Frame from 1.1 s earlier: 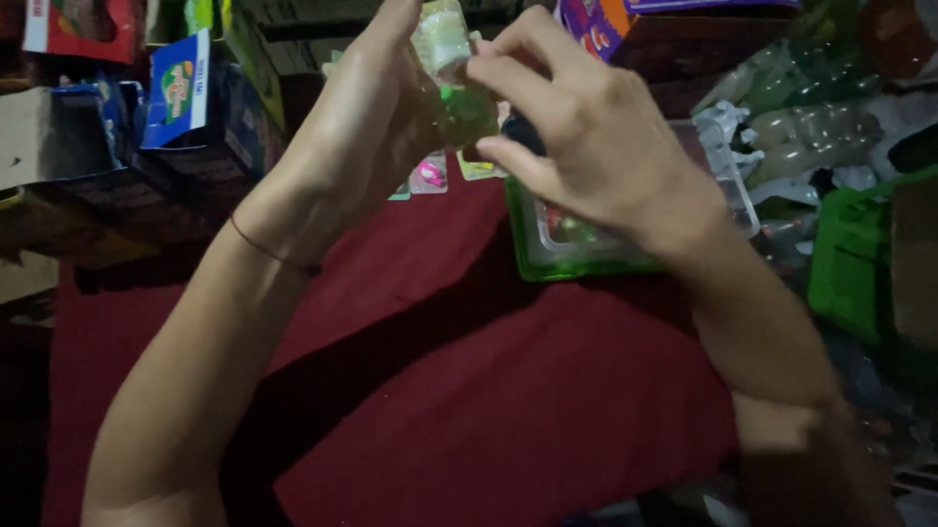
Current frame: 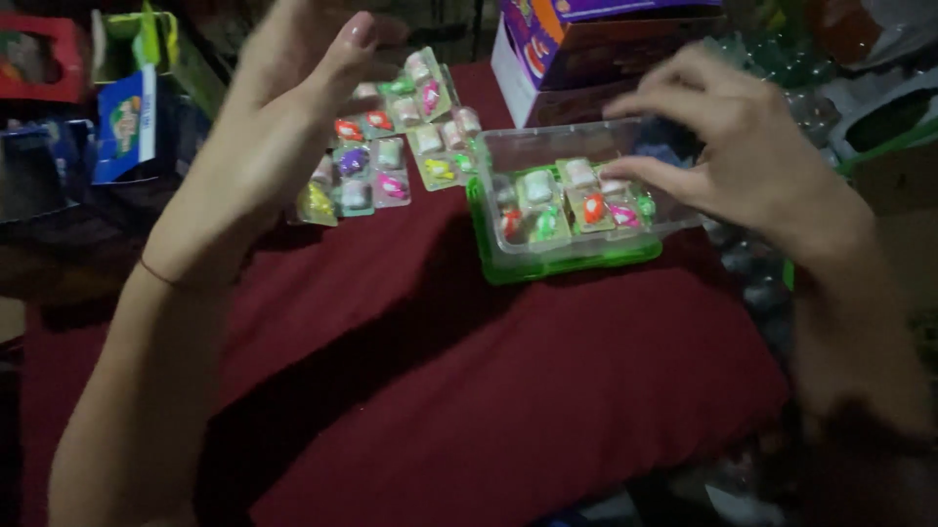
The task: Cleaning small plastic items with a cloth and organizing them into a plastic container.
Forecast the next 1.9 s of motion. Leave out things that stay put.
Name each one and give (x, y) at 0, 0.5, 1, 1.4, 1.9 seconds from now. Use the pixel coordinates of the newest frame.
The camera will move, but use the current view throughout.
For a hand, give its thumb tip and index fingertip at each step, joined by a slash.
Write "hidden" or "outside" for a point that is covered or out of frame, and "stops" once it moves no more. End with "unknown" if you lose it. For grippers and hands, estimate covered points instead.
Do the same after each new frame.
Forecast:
blue patterned cloth: (663, 143) (477, 47) (457, 79) (477, 66) (477, 94)
left hand: (363, 26)/outside (423, 92)/(428, 58) (428, 123)/(424, 55) (397, 104)/(393, 73) (462, 128)/(466, 118)
right hand: (614, 182)/(616, 115) (487, 72)/outside (455, 56)/outside outside (462, 33)/outside

